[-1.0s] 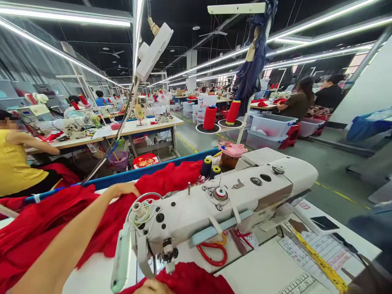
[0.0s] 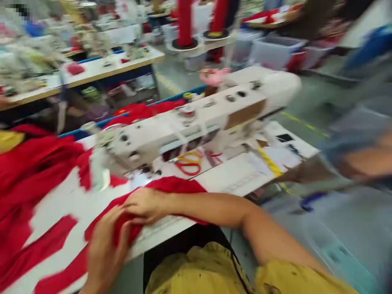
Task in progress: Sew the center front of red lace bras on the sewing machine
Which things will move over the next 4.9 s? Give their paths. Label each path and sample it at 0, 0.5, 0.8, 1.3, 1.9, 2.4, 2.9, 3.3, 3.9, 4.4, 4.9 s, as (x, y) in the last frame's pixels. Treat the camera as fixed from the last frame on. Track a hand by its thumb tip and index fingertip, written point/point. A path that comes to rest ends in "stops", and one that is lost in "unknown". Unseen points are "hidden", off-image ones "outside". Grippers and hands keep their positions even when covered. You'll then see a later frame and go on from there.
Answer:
red lace bra: (135, 208) (142, 209) (142, 208) (145, 201) (145, 199) stops
left hand: (132, 224)/(130, 209) (140, 219)/(142, 206) (139, 216)/(141, 202) (141, 208)/(145, 195) (141, 208)/(146, 194) (142, 208)/(146, 195) (141, 207)/(145, 196) (138, 200)/(144, 196) (138, 203)/(143, 195) stops
right hand: (125, 224)/(122, 217) (151, 209)/(145, 205) (151, 206)/(143, 204) (152, 202)/(148, 197) (152, 200)/(147, 194) (152, 200)/(147, 195) (152, 199)/(147, 195) (152, 198)/(146, 197) (157, 197)/(147, 195) stops

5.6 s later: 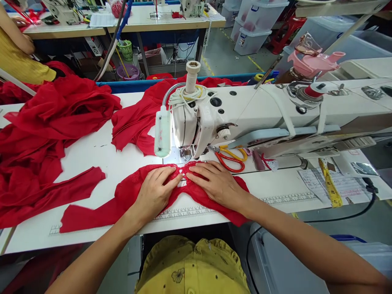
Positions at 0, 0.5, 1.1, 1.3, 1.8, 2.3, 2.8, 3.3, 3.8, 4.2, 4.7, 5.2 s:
red lace bra: (183, 177) (182, 178) (181, 180) (181, 180) (182, 179) (181, 179) (182, 179) (181, 180) (181, 180) (181, 183) (182, 190) (181, 191)
scissors with red and yellow handles: (227, 156) (227, 156) (227, 156) (227, 156) (227, 156) (227, 156) (227, 156) (227, 156) (224, 155) (230, 178) (199, 182) (200, 185)
left hand: (172, 183)/(182, 176) (172, 183)/(183, 176) (181, 192)/(178, 171) (180, 191)/(178, 170) (179, 191)/(181, 173) (178, 190)/(183, 175) (178, 189)/(183, 175) (177, 190)/(181, 178) (180, 177)/(173, 168) (182, 177)/(177, 183) (189, 187)/(186, 189) (186, 185)/(188, 185)
right hand: (201, 181)/(186, 176) (202, 182)/(186, 178) (193, 197)/(185, 180) (190, 203)/(185, 176) (191, 202)/(186, 175) (192, 201)/(186, 175) (192, 201)/(186, 175) (205, 185)/(198, 170) (233, 160)/(228, 154) (232, 180)/(231, 173) (201, 182)/(202, 184) (200, 188)/(207, 190)

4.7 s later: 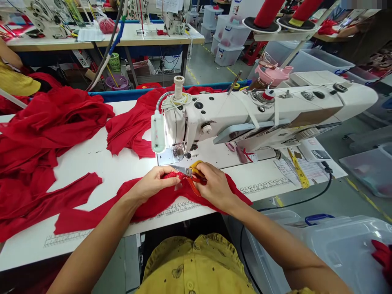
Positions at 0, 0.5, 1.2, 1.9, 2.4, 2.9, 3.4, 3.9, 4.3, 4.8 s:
scissors with red and yellow handles: (192, 175) (193, 176) (204, 207) (204, 207) (204, 206) (195, 184) (194, 184) (207, 169) (223, 151) (221, 153)
left hand: (184, 179)/(182, 182) (181, 177)/(183, 178) (180, 175)/(180, 177) (181, 176)/(179, 179) (180, 176)/(179, 179) (186, 181)/(184, 183) (185, 184)/(180, 187) (179, 178)/(176, 183) (178, 177)/(177, 180) (169, 173)/(172, 168)
right hand: (195, 175)/(195, 177) (194, 180)/(200, 181) (196, 208)/(203, 223) (193, 211)/(204, 218) (195, 215)/(207, 220) (188, 183)/(191, 183) (189, 184)/(192, 184) (209, 170)/(212, 167) (204, 160)/(201, 152) (183, 172)/(179, 165)

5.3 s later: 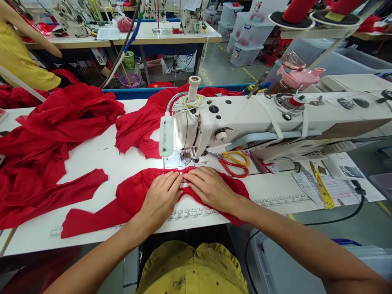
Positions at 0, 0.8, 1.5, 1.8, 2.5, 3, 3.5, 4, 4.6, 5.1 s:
red lace bra: (183, 181) (185, 180) (228, 206) (299, 227) (334, 248) (322, 239) (321, 236) (325, 238) (310, 233) (309, 230)
left hand: (180, 189)/(184, 177) (180, 188)/(185, 177) (238, 202)/(226, 200) (333, 231)/(297, 215) (378, 254)/(324, 236) (328, 224)/(314, 222) (339, 229)/(307, 222) (364, 242)/(308, 224) (332, 227)/(295, 217) (329, 229)/(293, 216)
right hand: (191, 184)/(184, 180) (206, 174)/(208, 177) (249, 202)/(242, 197) (329, 226)/(309, 219) (371, 252)/(342, 236) (353, 237)/(340, 233) (347, 232)/(330, 228) (345, 235)/(326, 226) (331, 230)/(317, 224) (325, 226)/(313, 222)

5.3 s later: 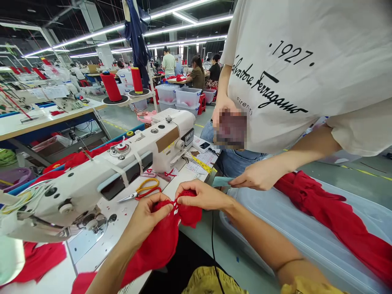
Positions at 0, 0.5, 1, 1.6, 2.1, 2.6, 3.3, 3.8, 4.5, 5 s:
red lace bra: (174, 212) (176, 215) (176, 215) (175, 212) (174, 212) (176, 212) (171, 232) (168, 251) (82, 264) (96, 267)
left hand: (175, 204)/(171, 208) (176, 209)/(173, 213) (175, 207)/(170, 211) (179, 202)/(176, 204) (178, 203)/(174, 205) (174, 201)/(172, 201) (166, 225)/(164, 225) unknown
right hand: (178, 203)/(177, 203) (182, 207)/(181, 208) (179, 207)/(178, 207) (179, 203)/(179, 203) (177, 204)/(176, 202) (178, 200)/(178, 199) (168, 217)/(164, 210) (141, 268)/(136, 252) (117, 244)/(107, 240) (98, 263)/(93, 265)

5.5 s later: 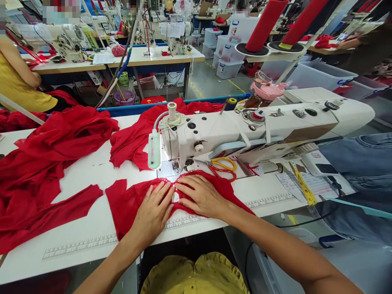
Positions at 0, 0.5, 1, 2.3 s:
red lace bra: (175, 192) (175, 193) (175, 193) (211, 199)
left hand: (170, 204)/(175, 188) (171, 204)/(174, 188) (171, 202)/(173, 187) (217, 193)/(210, 194)
right hand: (180, 200)/(174, 187) (181, 202)/(175, 187) (181, 204)/(176, 187) (215, 187)/(213, 189)

